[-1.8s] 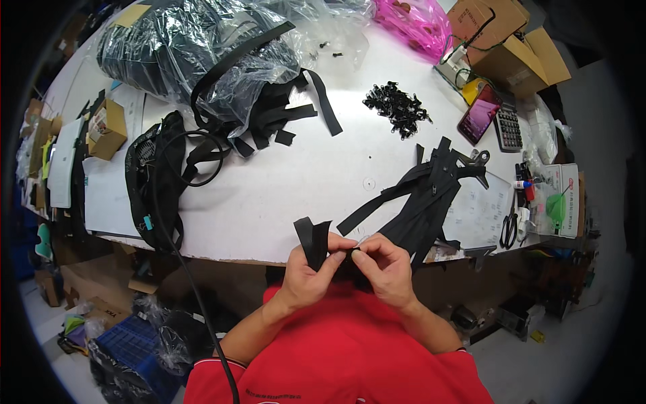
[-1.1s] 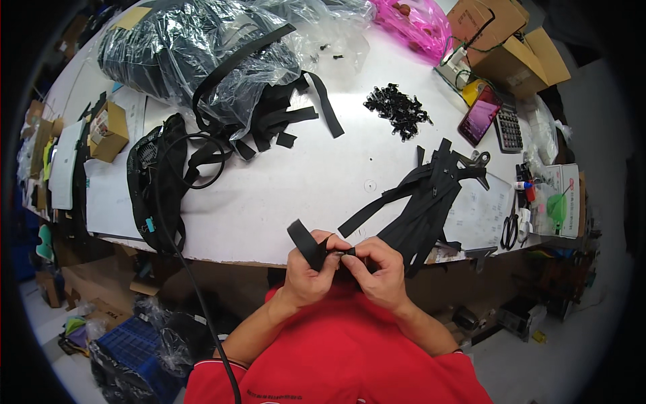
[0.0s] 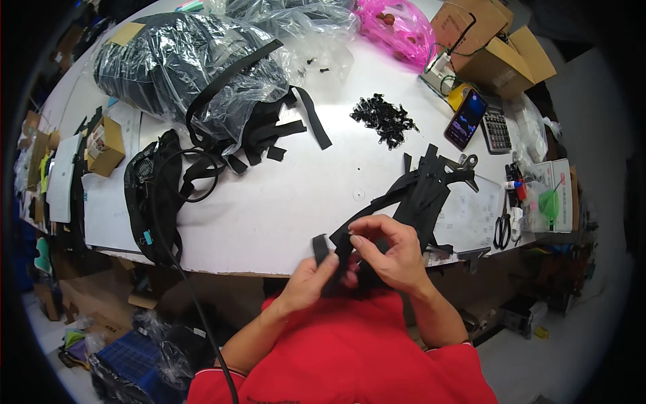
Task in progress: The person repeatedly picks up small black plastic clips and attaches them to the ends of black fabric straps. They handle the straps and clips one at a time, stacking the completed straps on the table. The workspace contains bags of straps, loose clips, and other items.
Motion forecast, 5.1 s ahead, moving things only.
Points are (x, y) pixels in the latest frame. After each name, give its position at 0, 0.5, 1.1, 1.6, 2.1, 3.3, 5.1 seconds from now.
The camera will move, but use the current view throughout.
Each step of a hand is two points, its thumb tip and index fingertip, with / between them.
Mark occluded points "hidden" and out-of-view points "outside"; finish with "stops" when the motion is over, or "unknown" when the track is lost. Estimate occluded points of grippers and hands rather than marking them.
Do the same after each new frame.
black fabric strap: (343, 252) (338, 260) (333, 266) (349, 265) (346, 266) (346, 279) (340, 278)
black fabric strap: (321, 249) (296, 237) (293, 244) (303, 244) (298, 248) (303, 252) (303, 253)
small black plastic clip: hidden hidden (385, 149) (365, 241) (359, 244) (350, 266) (343, 263)
left hand: (333, 255)/(354, 258) (335, 246)/(334, 248) (327, 255)/(330, 252) (340, 258)/(342, 248) (337, 264)/(337, 255) (342, 268)/(343, 257) (336, 264)/(339, 258)
right hand: (356, 242)/(354, 226) (359, 218)/(358, 210) (391, 146)/(390, 143) (371, 241)/(367, 218) (367, 246)/(361, 239) (353, 269)/(355, 256) (345, 267)/(351, 262)

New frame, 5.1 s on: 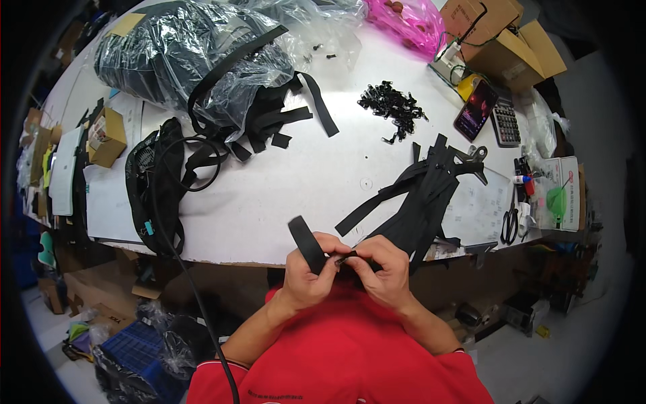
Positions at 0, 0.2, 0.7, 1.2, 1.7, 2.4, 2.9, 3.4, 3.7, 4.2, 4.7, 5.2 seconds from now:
black fabric strap: (345, 270) (346, 273) (411, 220) hidden hidden hidden hidden hidden hidden hidden hidden hidden
black fabric strap: (307, 243) (306, 240) (345, 239) (356, 246) (358, 262) (339, 259) (356, 267) (357, 270) (358, 273) (358, 266) stops
small black plastic clip: hidden hidden hidden hidden hidden (397, 152) (361, 255) (361, 256) (359, 255) (370, 237) (363, 254) (355, 257)
left hand: (341, 256)/(344, 249) (342, 256)/(342, 255) (349, 263)/(366, 261) (351, 246)/(357, 250) (356, 248)/(357, 236) (337, 255)/(341, 247) (347, 263)/(344, 246) (351, 262)/(349, 252) (350, 261)/(349, 250) (353, 262)/(349, 248) (356, 260)/(350, 248) (350, 261)/(346, 248)
right hand: (350, 259)/(356, 254) (352, 262)/(357, 254) (422, 208)/(437, 188) (376, 243)/(372, 222) (368, 249)/(367, 234) (401, 159)/(403, 151) (365, 260)/(367, 241) (367, 262)/(369, 241) (363, 263)/(365, 248) (378, 239)/(370, 225) (370, 262)/(381, 239) (365, 262)/(369, 245)

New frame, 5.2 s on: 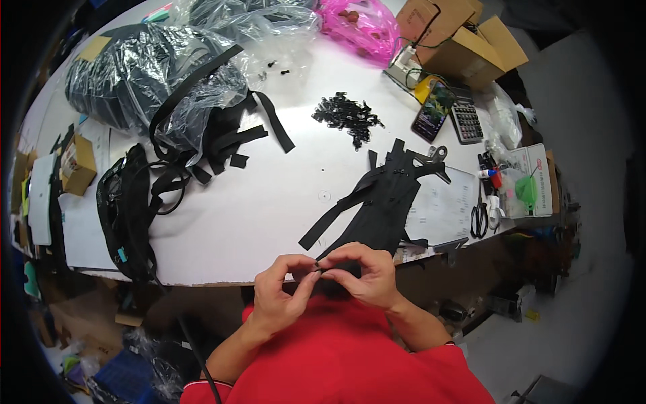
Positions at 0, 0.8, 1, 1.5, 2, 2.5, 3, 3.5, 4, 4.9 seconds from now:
left hand: (315, 273)/(310, 261) (307, 266)/(314, 257) (307, 265)/(313, 256) (307, 267)/(315, 258) (306, 265)/(316, 258) (305, 266)/(311, 254) (302, 265)/(308, 257) (300, 267)/(306, 260) (306, 271)/(304, 268) (349, 243)/(338, 211)
right hand: (330, 273)/(332, 256) (331, 264)/(331, 255) (322, 270)/(320, 265) (322, 269)/(319, 267) (320, 267)/(318, 266) (316, 269)/(317, 266) (314, 269)/(317, 268) (312, 273)/(314, 269) (310, 287)/(314, 276) (406, 208)/(434, 205)

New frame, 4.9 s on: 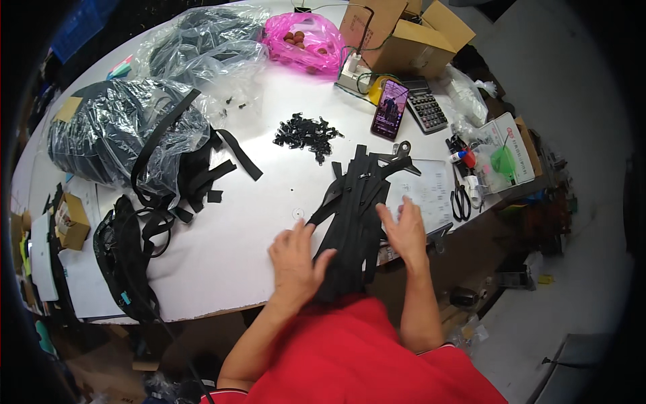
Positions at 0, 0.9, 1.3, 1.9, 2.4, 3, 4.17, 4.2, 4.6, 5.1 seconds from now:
pile of black fabric straps: (353, 217) (362, 211) (435, 223) (416, 281) hidden hidden hidden hidden hidden hidden
bunch of black fabric straps: hidden hidden hidden hidden hidden hidden (220, 277) (219, 279) (276, 257) (284, 273)
left hand: (329, 253)/(311, 225) outside outside (239, 315)/(240, 316) (234, 310)/(233, 312) (266, 324)/(261, 324) (226, 281)/(243, 270) (225, 281)/(243, 271) (263, 246)/(284, 239) (301, 285)/(311, 278)
right hand: (378, 209)/(407, 198) (354, 203)/(373, 194) (429, 239)/(429, 228) (434, 262)/(436, 259) (427, 242)/(426, 242) (293, 236)/(295, 227) (207, 193)/(211, 184) (211, 192)/(215, 187) (306, 284)/(308, 297) (300, 254)/(298, 254)

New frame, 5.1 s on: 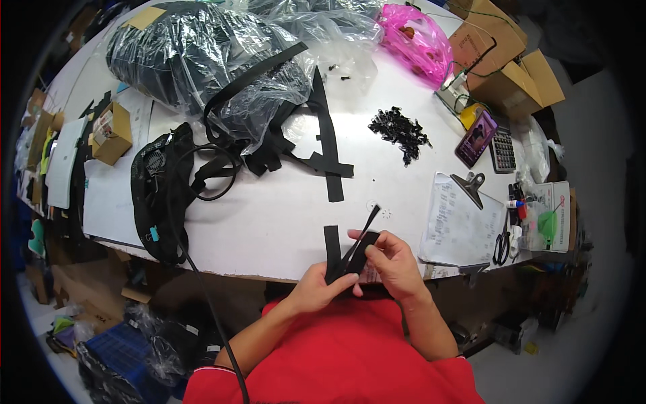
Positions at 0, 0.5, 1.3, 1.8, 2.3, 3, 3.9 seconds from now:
bunch of black fabric straps: (341, 259) (341, 249) (322, 216) (266, 263) (286, 260) (323, 221) (298, 234)
left hand: (354, 276)/(364, 272) (354, 274)/(363, 278) (332, 209)/(346, 209) (280, 276)/(304, 288) (300, 270)/(320, 284) (323, 210)/(344, 208) (312, 240)/(328, 238)
right hand: (366, 246)/(363, 245) (353, 241)/(353, 220) (361, 297)/(369, 291) (310, 213)/(312, 202) (287, 161)/(300, 157) (381, 306)/(382, 300) (334, 263)/(330, 265)

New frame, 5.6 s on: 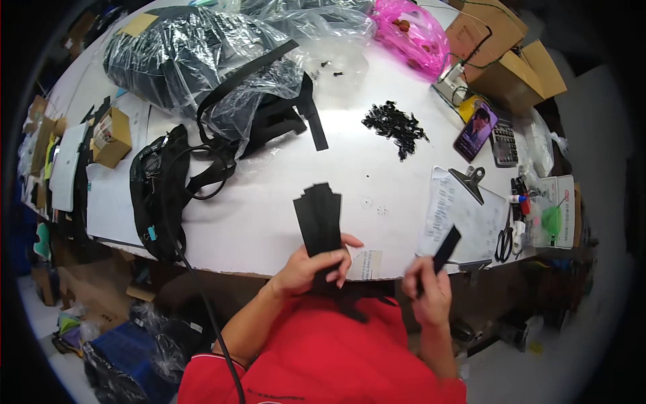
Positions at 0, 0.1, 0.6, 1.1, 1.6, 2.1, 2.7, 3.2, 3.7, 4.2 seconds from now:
bunch of black fabric straps: (321, 227) (336, 241) (338, 244) (322, 238) (275, 217) (302, 240) (326, 268) (301, 245) (315, 246) (330, 250)
black fabric strap: (442, 252) (406, 247) (375, 248) (382, 235) (345, 276) (351, 260) (359, 272) (339, 269) (350, 270) (363, 277)
small black plastic clip: hidden hidden hidden hidden hidden hidden hidden (403, 151) (422, 207) (392, 248)
left hand: (338, 249)/(356, 238) (350, 272)/(366, 260) (350, 277)/(359, 276) (345, 256)/(357, 257) (293, 229)/(306, 245) (347, 258)/(339, 247) (344, 270)/(345, 262) (334, 258)/(333, 256) (343, 264)/(344, 259) (363, 268)/(361, 262)
right hand: (427, 263)/(411, 273) (402, 229)/(383, 223) (363, 251)/(366, 239) (370, 250)/(377, 245) (359, 278)/(354, 279) (354, 273)/(353, 268) (360, 266)/(364, 255) (408, 154)/(412, 152) (421, 205)/(417, 199) (398, 248)/(388, 236)

